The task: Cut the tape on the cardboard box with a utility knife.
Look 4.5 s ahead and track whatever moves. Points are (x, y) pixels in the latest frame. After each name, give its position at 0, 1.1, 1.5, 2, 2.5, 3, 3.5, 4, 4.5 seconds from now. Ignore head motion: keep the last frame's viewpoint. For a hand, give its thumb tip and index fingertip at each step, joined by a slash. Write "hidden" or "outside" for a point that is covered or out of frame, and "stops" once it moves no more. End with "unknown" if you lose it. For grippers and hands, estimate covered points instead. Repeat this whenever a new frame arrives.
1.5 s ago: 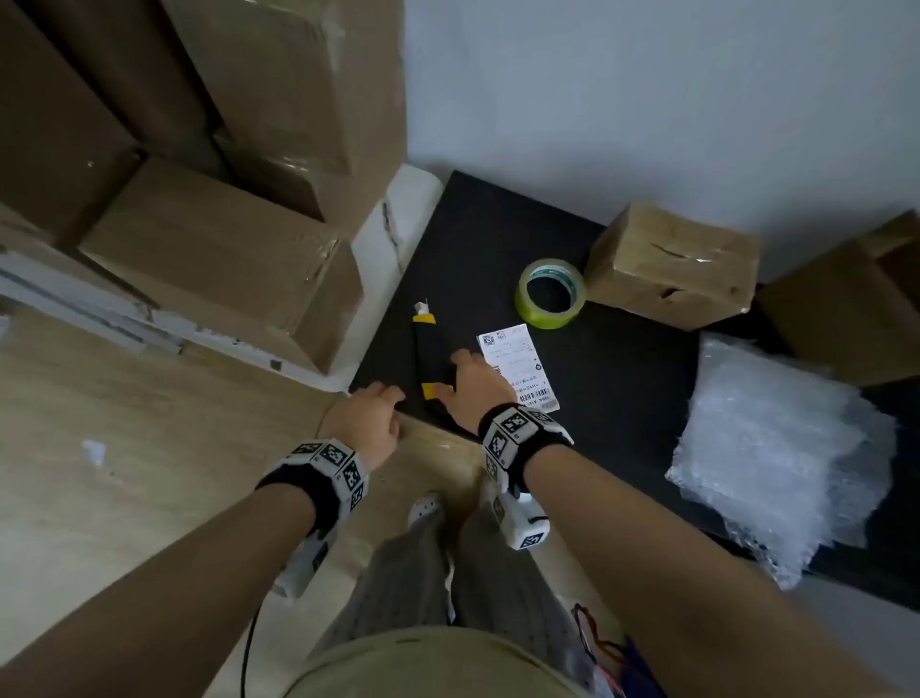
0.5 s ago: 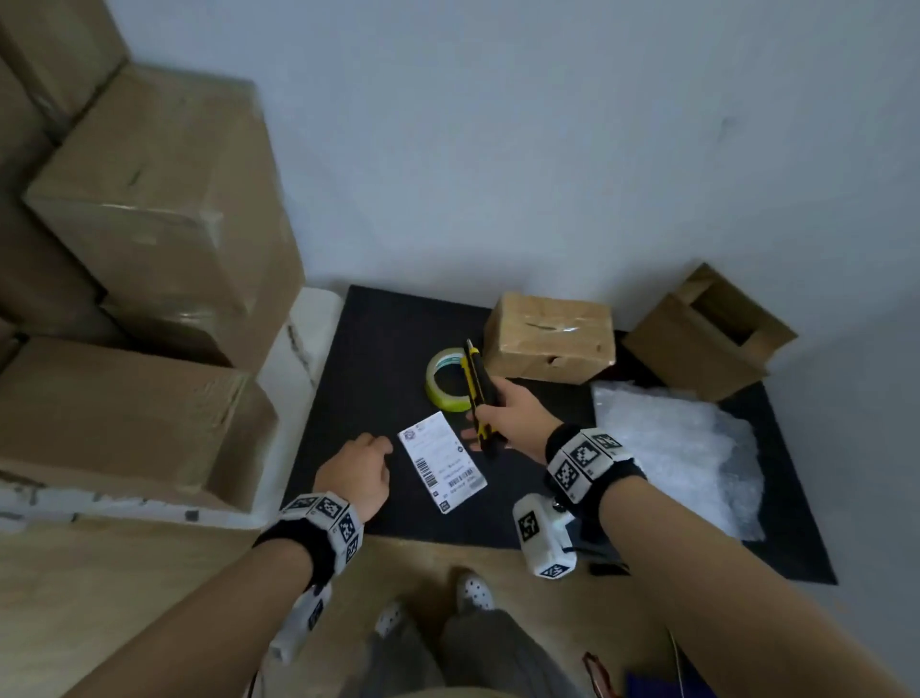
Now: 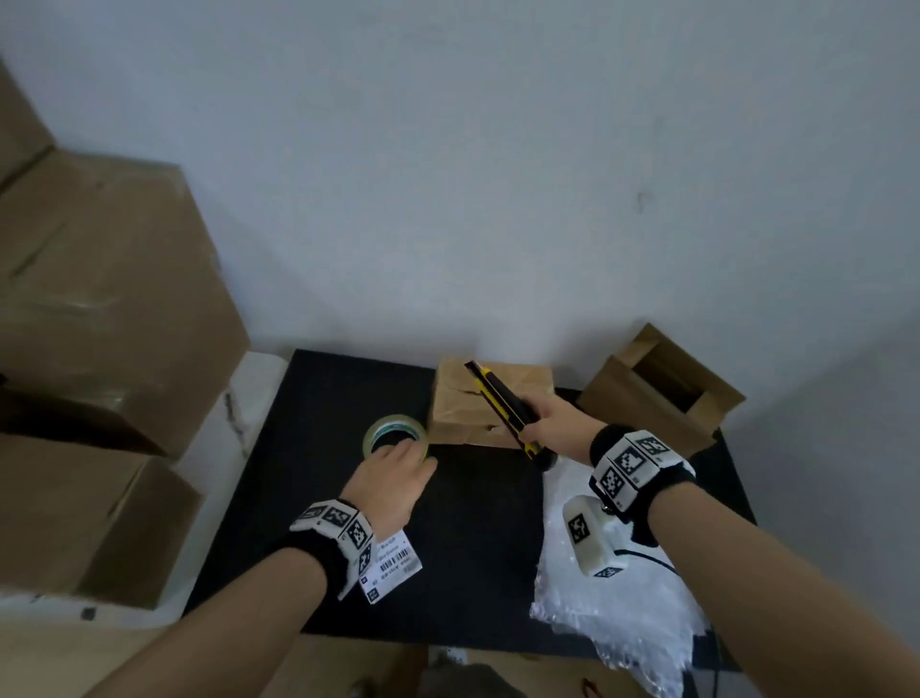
yellow and black utility knife: (509, 412) (483, 381) (481, 378) (480, 380) (495, 382) (509, 380) (555, 377) (603, 389) (601, 395)
left hand: (414, 486)/(440, 445) (449, 422)/(460, 388) (442, 423)/(459, 388) (440, 422)/(457, 388) (437, 425)/(459, 388) (440, 421)/(459, 392) (448, 429)/(466, 395) (451, 420)/(464, 396) (523, 401)/(515, 360)
right hand: (519, 438)/(502, 409) (501, 399)/(479, 366) (504, 399)/(477, 362) (504, 397)/(475, 366) (516, 393)/(491, 370) (540, 386)/(508, 368) (588, 374)/(556, 362) (633, 377)/(597, 368) (610, 413)/(597, 380)

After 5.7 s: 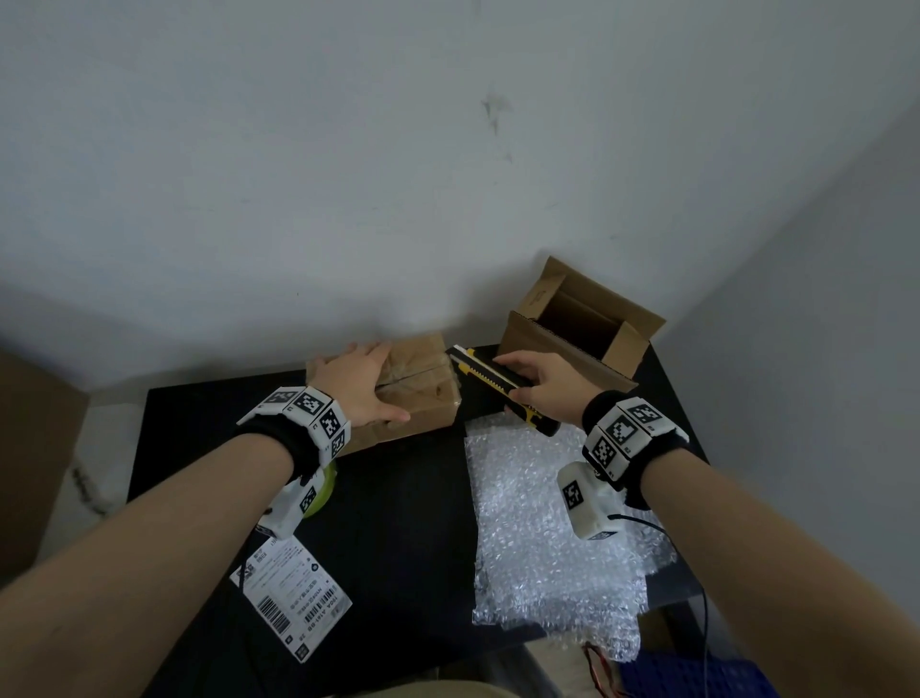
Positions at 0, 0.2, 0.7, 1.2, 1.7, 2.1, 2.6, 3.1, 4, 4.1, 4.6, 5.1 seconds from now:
yellow and black utility knife: (503, 389) (505, 386) (510, 393) (516, 408) (517, 428) (528, 420) (505, 426) (508, 439) (514, 405) (513, 405) (499, 398) (494, 397)
left hand: (412, 414)/(389, 339) (411, 413)/(389, 339) (412, 414)/(389, 343) (411, 415)/(392, 344) (412, 411)/(391, 342) (375, 432)/(372, 343) (370, 410)/(377, 385) (352, 421)/(431, 398) (389, 422)/(400, 336) (372, 416)/(385, 337) (382, 426)/(388, 345) (382, 420)/(388, 351)
right hand: (511, 394)/(494, 361) (513, 392)/(497, 357) (517, 399)/(497, 366) (523, 410)/(501, 377) (523, 429)/(504, 395) (534, 425)/(519, 384) (511, 427)/(501, 381) (513, 441)/(508, 397) (515, 416)/(511, 374) (514, 416)/(508, 373) (502, 406)/(493, 366) (501, 406)/(491, 367)

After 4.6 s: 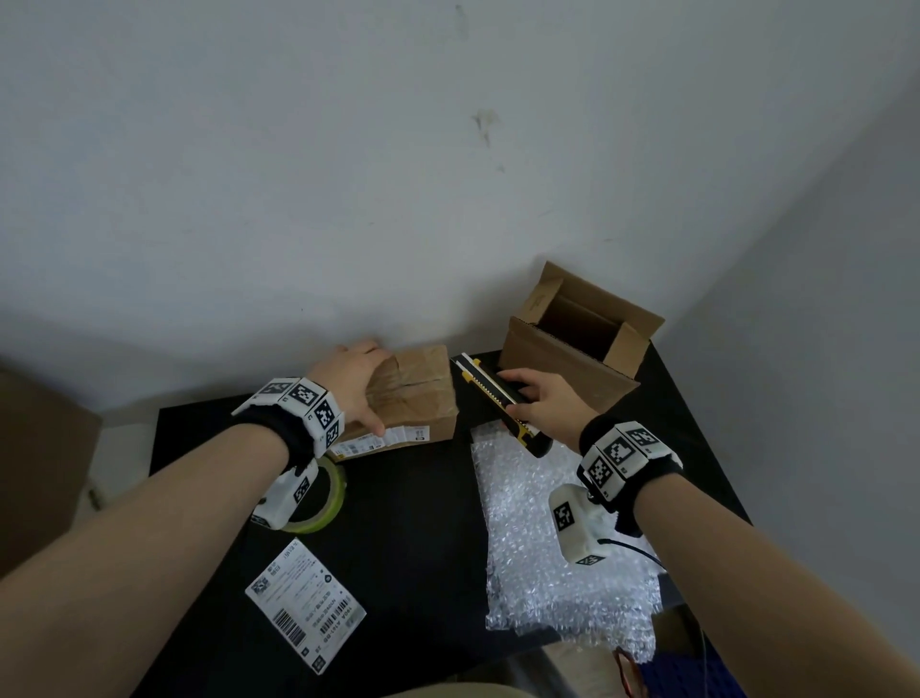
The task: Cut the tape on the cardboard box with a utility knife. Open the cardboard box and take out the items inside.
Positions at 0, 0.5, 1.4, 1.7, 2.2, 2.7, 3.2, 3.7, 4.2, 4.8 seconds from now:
yellow and black utility knife: (503, 403) (499, 402) (502, 402) (507, 416) (528, 429) (465, 483) (408, 560) (404, 567) stops
left hand: (389, 436)/(392, 356) (388, 430)/(392, 362) (390, 427)/(394, 364) (389, 426)/(393, 364) (390, 432)/(393, 366) (331, 459)/(353, 428) (301, 558)/(329, 525) (312, 576)/(326, 545) (340, 478)/(352, 432) (361, 437)/(379, 398)
right hand: (506, 411)/(496, 372) (506, 411)/(494, 373) (508, 408)/(492, 375) (512, 419)/(493, 386) (531, 438)/(519, 396) (466, 495)/(460, 467) (403, 570)/(415, 560) (401, 567)/(418, 549) (391, 450)/(404, 445) (416, 394)/(410, 352)

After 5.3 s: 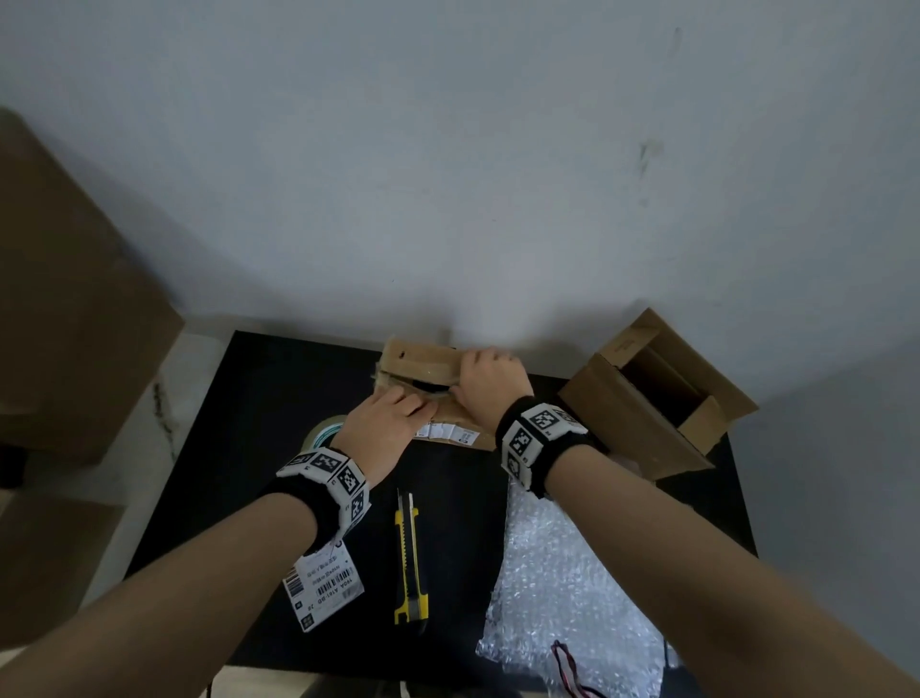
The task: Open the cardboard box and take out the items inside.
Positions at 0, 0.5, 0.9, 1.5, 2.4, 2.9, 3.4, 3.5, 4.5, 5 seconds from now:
taped cardboard box with label: (437, 391) (438, 391) (440, 392) (450, 394) (446, 396) (447, 391) (447, 397) (447, 397) (444, 381) (430, 371)
left hand: (389, 451)/(426, 412) (380, 473)/(420, 425) (381, 461)/(419, 416) (430, 399)/(430, 351) (402, 422)/(404, 376) (397, 406)/(401, 380) (405, 399)/(402, 385) (398, 393)/(401, 377) (414, 423)/(424, 318) (413, 428)/(419, 321)
right hand: (462, 376)/(481, 355) (467, 359)/(475, 335) (481, 360)/(475, 354) (487, 376)/(488, 359) (495, 413)/(497, 387) (496, 416)/(495, 393) (477, 400)/(494, 417) (486, 392)/(495, 410) (487, 439)/(481, 411) (455, 367)/(450, 358)

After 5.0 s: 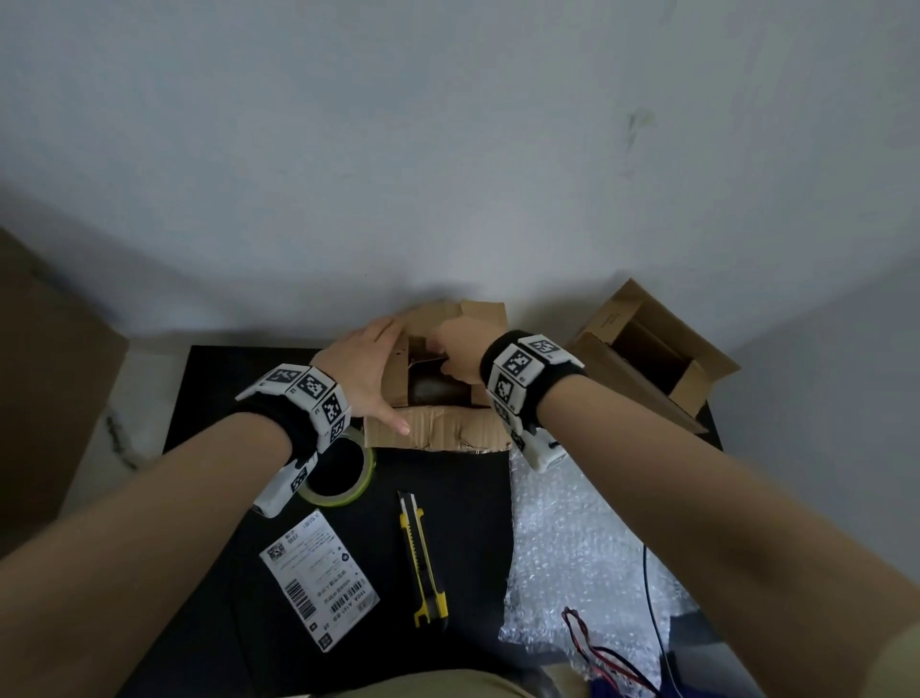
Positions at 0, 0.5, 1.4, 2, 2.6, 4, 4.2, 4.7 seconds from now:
taped cardboard box with label: (438, 384) (435, 380) (424, 370) stops
plain open cardboard box: (650, 357) (650, 357) (650, 357) (650, 357) (650, 357) (646, 385) (641, 388) (639, 381)
clear plastic container: (436, 383) (431, 376) (417, 350) (440, 346) (539, 418) (696, 349) (680, 352) (652, 372)
left hand: (411, 432)/(400, 317) (405, 431)/(410, 324) (406, 371)/(411, 315) (419, 380)/(410, 319) (508, 443)/(516, 373) (615, 362)/(602, 369) (608, 377)/(601, 379) (602, 380)/(592, 345)
right hand: (445, 362)/(437, 353) (448, 366)/(439, 358) (435, 343)/(423, 328) (469, 334)/(463, 286) (562, 453)/(556, 379) (707, 336)/(703, 338) (692, 339)/(687, 341) (655, 362)/(654, 359)

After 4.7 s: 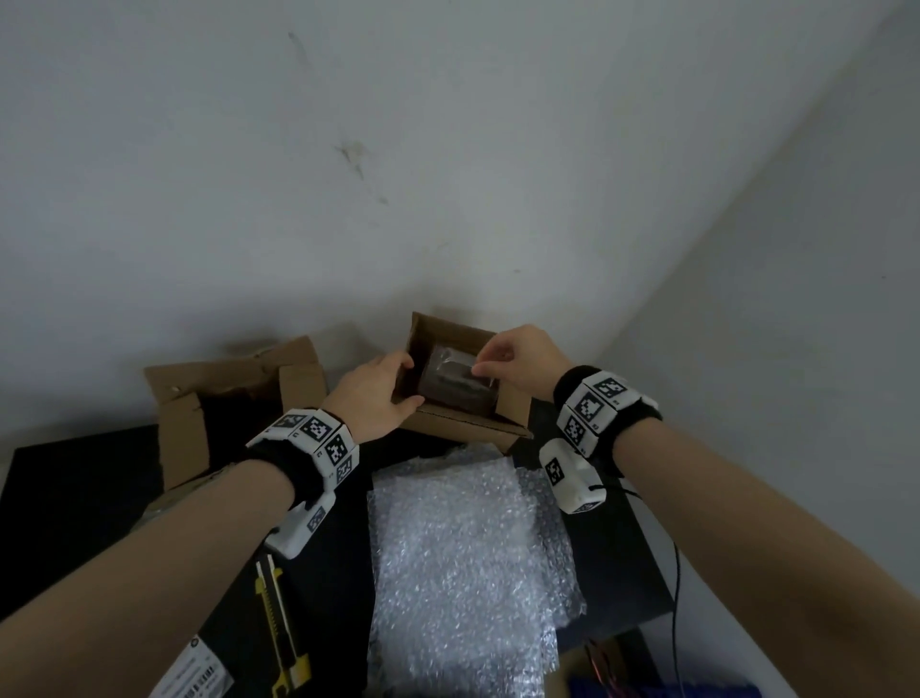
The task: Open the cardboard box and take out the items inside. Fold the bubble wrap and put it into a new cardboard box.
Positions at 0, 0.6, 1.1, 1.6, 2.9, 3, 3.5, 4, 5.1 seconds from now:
plain open cardboard box: (463, 389) (462, 382) (459, 382) (446, 388) (342, 402) stops
clear plastic container: (459, 379) (449, 398) (451, 403) (451, 403) hidden hidden hidden hidden hidden
bubble wrap sheet: (460, 573) (460, 573) (460, 573) (460, 573) (460, 573) (460, 573) (460, 573) (447, 587) (414, 426)
left hand: (423, 395)/(413, 362) (419, 394)/(414, 360) (419, 394)/(401, 354) (400, 411)/(377, 368) (371, 485)/(382, 460) (386, 514)/(398, 492) (414, 596)/(432, 547) (410, 598)/(418, 579) (367, 415)/(363, 407)
right hand: (471, 367)/(476, 364) (456, 387)/(462, 391) (482, 375)/(476, 361) (492, 427)/(513, 394) (443, 458)/(455, 427) (455, 491)/(466, 459) (480, 612)/(483, 545) (482, 610)/(482, 563) (425, 393)/(436, 391)

